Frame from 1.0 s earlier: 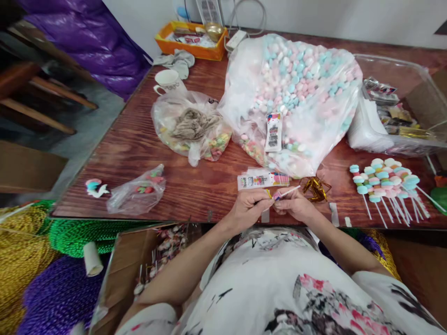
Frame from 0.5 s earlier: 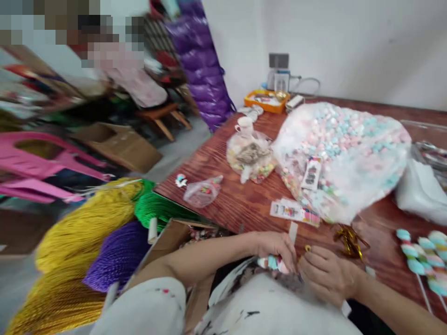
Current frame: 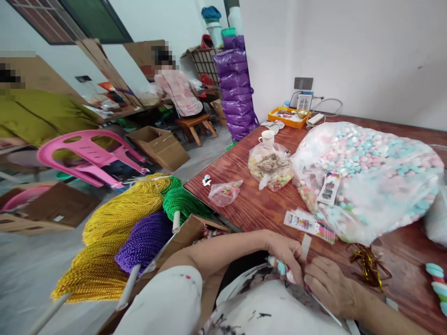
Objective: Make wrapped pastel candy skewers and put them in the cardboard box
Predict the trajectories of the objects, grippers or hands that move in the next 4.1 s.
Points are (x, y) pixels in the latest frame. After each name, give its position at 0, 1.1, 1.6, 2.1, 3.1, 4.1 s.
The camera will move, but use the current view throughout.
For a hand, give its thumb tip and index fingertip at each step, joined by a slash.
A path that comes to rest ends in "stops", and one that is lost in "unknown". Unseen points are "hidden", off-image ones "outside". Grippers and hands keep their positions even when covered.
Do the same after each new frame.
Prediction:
wrapped pastel candy skewer: (285, 271) (292, 226) (292, 233) hidden hidden hidden
pastel candy skewer: (439, 285) (439, 285) (439, 285) (439, 285) (441, 284) (395, 263)
gold twist tie: hidden (293, 213) (294, 235) hidden hidden hidden
left hand: (297, 288)/(300, 284) (292, 215)/(299, 222) (286, 237)/(288, 239) unknown
right hand: (313, 285)/(309, 289) (302, 221)/(294, 219) (290, 238)/(293, 241) (293, 249)/(291, 253) outside/(440, 310) outside

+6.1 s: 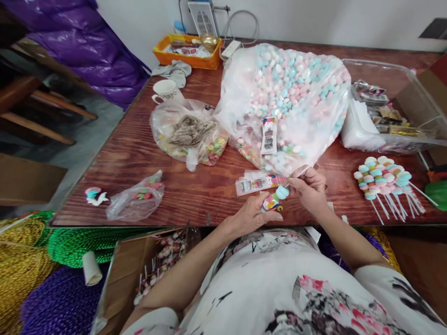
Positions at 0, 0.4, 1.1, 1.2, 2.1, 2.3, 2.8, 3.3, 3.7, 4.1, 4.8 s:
pastel candy skewer: (277, 197) (276, 199) (267, 199) (267, 196) (265, 197) (264, 194) (260, 201) (258, 204) (251, 201) (261, 206) (251, 221)
printed clear candy wrapper: (270, 203) (268, 202) (265, 203) (263, 200) (264, 198) (262, 196) (258, 203) (257, 206) (250, 203) (261, 208) (250, 224)
left hand: (280, 215)/(276, 207) (280, 213)/(274, 204) (282, 214)/(274, 203) (280, 212)/(271, 203) (271, 215)/(269, 197) (265, 204)/(259, 204) (271, 210)/(266, 203) (262, 196)/(264, 196) (253, 188)/(251, 185) unknown
right hand: (290, 179)/(294, 181) (285, 189)/(291, 190) (272, 183)/(274, 187) (274, 180)/(277, 185) (274, 181)/(278, 188) (278, 177)/(286, 187) (268, 188)/(270, 193) (264, 187)/(267, 195) (267, 187)/(264, 176) (265, 192)/(264, 196) (270, 197)/(258, 193)

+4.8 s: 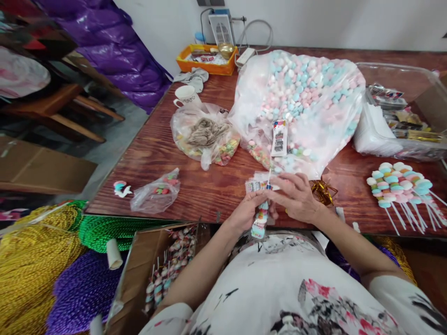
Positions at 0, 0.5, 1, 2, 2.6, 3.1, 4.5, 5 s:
pastel candy skewer: (261, 219) (264, 217) (259, 219) (258, 211) (257, 219) (266, 218) (276, 208) (270, 227)
printed clear candy wrapper: (260, 221) (262, 218) (257, 221) (257, 213) (256, 220) (265, 220) (274, 209) (269, 228)
left hand: (272, 195)/(273, 205) (275, 223)/(269, 228) (270, 211)/(267, 219) (264, 203)/(261, 199) (261, 211)/(262, 210) (271, 212)/(272, 212) (282, 207)/(283, 214) (286, 225)/(280, 230)
right hand: (279, 197)/(268, 192) (277, 213)/(279, 217) (278, 209)/(270, 209) (369, 187)/(361, 184) (329, 178)/(323, 177) unknown

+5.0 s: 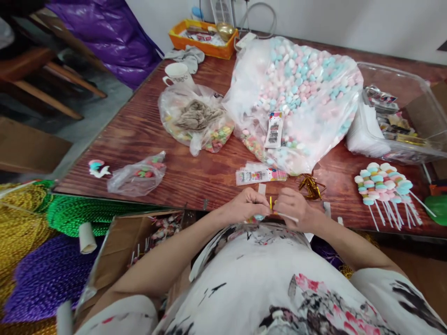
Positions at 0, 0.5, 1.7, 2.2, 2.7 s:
pastel candy skewer: (257, 217) (245, 229) hidden (255, 182) (199, 218)
printed clear candy wrapper: (256, 218) (243, 229) hidden (255, 184) (198, 219)
gold twist tie: (271, 202) (264, 226) hidden (261, 177) (210, 217)
left hand: (273, 215)/(267, 220) (263, 234)/(263, 233) (263, 177)/(257, 145) (258, 191)/(263, 182) (194, 221)/(208, 210)
right hand: (277, 212)/(277, 218) (269, 232)/(268, 231) unknown

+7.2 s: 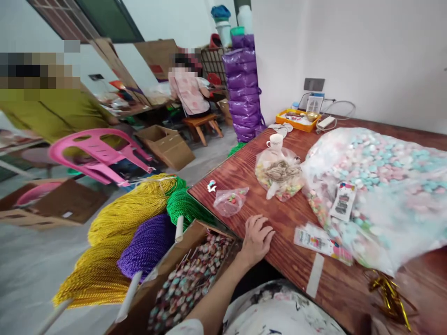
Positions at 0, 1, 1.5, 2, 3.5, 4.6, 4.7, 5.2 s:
pastel candy skewer: hidden hidden hidden hidden outside (379, 265) (379, 265) (365, 244)
printed clear candy wrapper: (323, 244) (323, 244) (323, 244) (329, 246) (334, 239) (331, 239) stops
left hand: (273, 233)/(275, 231) (278, 239)/(277, 237) (274, 235)/(278, 234) (326, 253)/(325, 256) (322, 238)/(321, 240) (329, 252)/(329, 255) (327, 252)/(329, 256) (332, 260)/(330, 259)

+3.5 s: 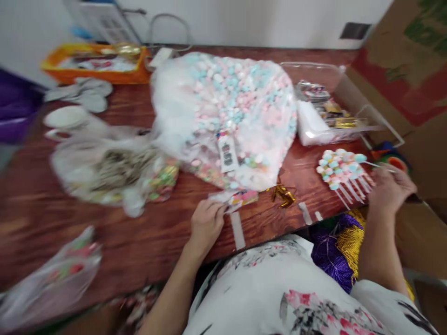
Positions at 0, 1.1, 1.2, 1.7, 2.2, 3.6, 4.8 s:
pastel candy skewer: (351, 160) (253, 203) (255, 202) (232, 202) (242, 208) (250, 213) (245, 222)
printed clear candy wrapper: (234, 199) (223, 209) (225, 210) (224, 212) (224, 221) (230, 224) (239, 230)
left hand: (223, 209)/(226, 210) (228, 220)/(229, 222) (227, 222)/(229, 224) (232, 226)/(230, 226) (226, 225)/(225, 226) (232, 232)/(226, 235) (233, 236)/(229, 240)
right hand: (382, 169)/(378, 167) (297, 177)/(297, 178) (296, 176)/(296, 178) (279, 202)/(277, 201) (286, 184)/(287, 183) (298, 189)/(297, 190) (282, 189)/(282, 190)

